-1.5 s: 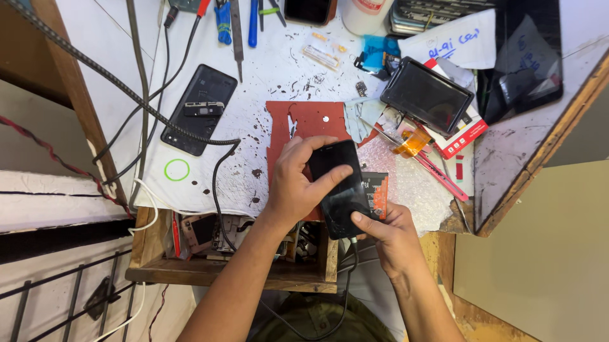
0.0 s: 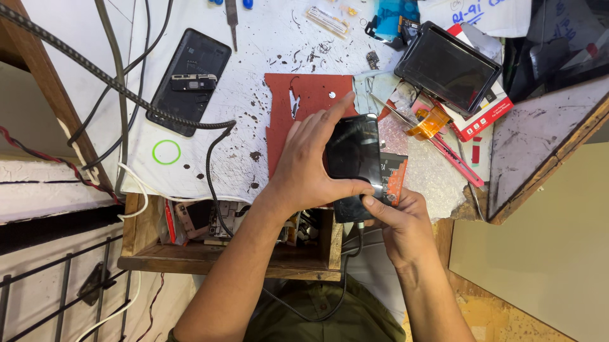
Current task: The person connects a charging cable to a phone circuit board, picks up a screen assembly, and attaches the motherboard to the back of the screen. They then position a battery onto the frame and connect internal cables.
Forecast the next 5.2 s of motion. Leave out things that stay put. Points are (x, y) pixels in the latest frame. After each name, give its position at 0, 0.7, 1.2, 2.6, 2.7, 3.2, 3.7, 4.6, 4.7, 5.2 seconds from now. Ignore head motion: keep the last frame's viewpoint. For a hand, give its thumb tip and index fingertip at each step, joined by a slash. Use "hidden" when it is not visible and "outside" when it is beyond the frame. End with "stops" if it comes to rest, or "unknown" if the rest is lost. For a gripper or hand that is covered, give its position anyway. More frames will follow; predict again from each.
opened black smartphone: (354, 166) (356, 166) (356, 169) (330, 149) (313, 152) (322, 156) (323, 153) (328, 148) (317, 148) (312, 156)
black and orange phone battery: (393, 178) (395, 179) (395, 179) (360, 178) (352, 181) (309, 199) (309, 199) (324, 188) (328, 183) (354, 216)
left hand: (370, 190)/(349, 96) (371, 194)/(349, 93) (359, 153)/(355, 114) (236, 181)/(266, 182) (225, 182)/(255, 183) (281, 170)/(279, 166) (296, 169)/(293, 169) (286, 151)/(293, 146) (278, 151)/(286, 144) (331, 224)/(337, 212)
right hand: (369, 200)/(365, 190) (368, 201)/(366, 193) (366, 200)/(365, 194) (345, 209)/(352, 204) (341, 213)/(345, 200) (324, 230)/(333, 199) (322, 233)/(336, 199) (337, 219)/(345, 191) (354, 210)/(362, 191) (361, 235)/(346, 219)

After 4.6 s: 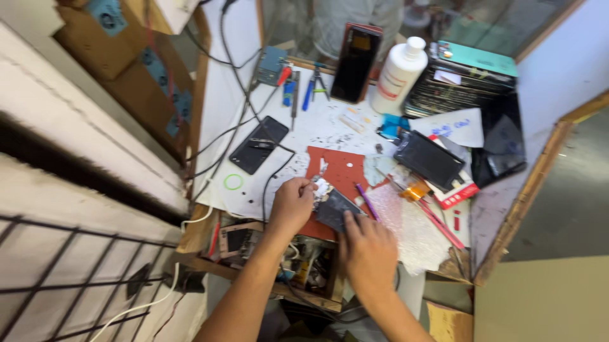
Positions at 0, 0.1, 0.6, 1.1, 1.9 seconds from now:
opened black smartphone: (335, 201) (327, 199) (323, 204) stops
black and orange phone battery: (330, 218) (334, 213) (352, 235) (343, 254) (340, 145)
black charging cable: (264, 197) (264, 197) (264, 197) (264, 197) (246, 230)
left hand: (307, 187)/(311, 187) (302, 184)/(307, 183) (335, 223)/(339, 218) (330, 236)/(324, 237) (276, 292)/(282, 294)
right hand: (339, 235)/(346, 212) (351, 225)/(357, 209) (356, 242)/(345, 233) (341, 263)/(336, 255) (362, 242)/(361, 236)

